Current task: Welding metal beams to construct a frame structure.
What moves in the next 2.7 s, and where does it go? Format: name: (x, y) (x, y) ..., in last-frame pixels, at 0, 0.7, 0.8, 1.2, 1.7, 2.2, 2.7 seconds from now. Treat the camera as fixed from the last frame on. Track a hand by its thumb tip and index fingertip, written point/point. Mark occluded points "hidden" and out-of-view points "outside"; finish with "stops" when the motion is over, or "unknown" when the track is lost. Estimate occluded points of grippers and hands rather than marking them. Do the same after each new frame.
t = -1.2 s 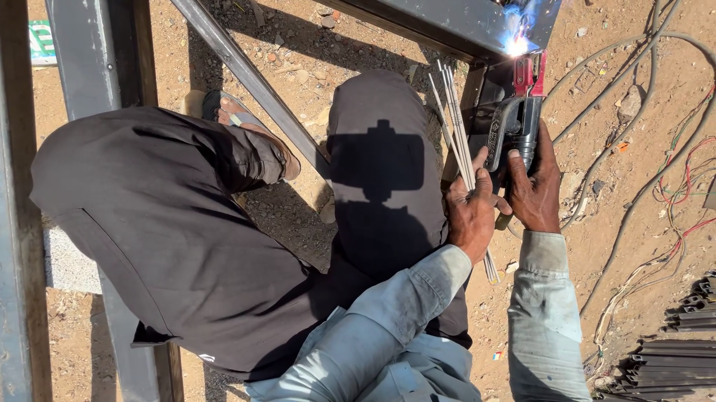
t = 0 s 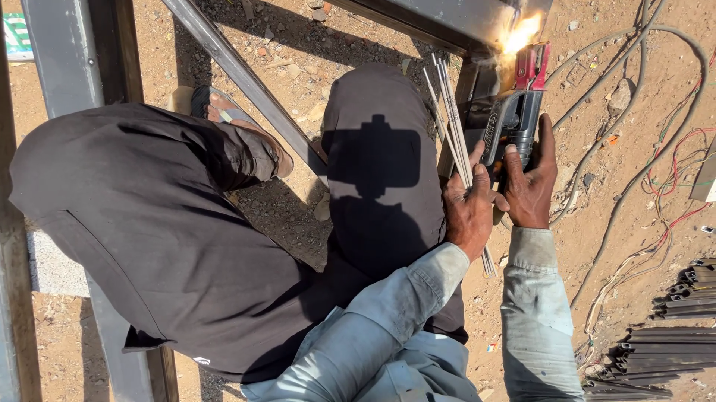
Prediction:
black and red electrode holder: (521, 109) (606, 209) (634, 236) (599, 228) (587, 218) (609, 208) (635, 228)
bundle of welding rods: (461, 159) (528, 209) (485, 201) (489, 210) (488, 225) (527, 179) (491, 178)
left hand: (482, 164)/(485, 143) (540, 233)/(561, 218) (507, 205)/(502, 186) (507, 218)/(507, 210) (506, 231)/(511, 233) (552, 185)/(553, 188) (498, 229)/(481, 235)
right hand: (509, 150)/(534, 124) (592, 241)/(564, 215) (617, 261)/(599, 227) (558, 242)/(564, 230) (555, 239)/(561, 220) (583, 235)/(617, 223) (619, 281)/(599, 226)

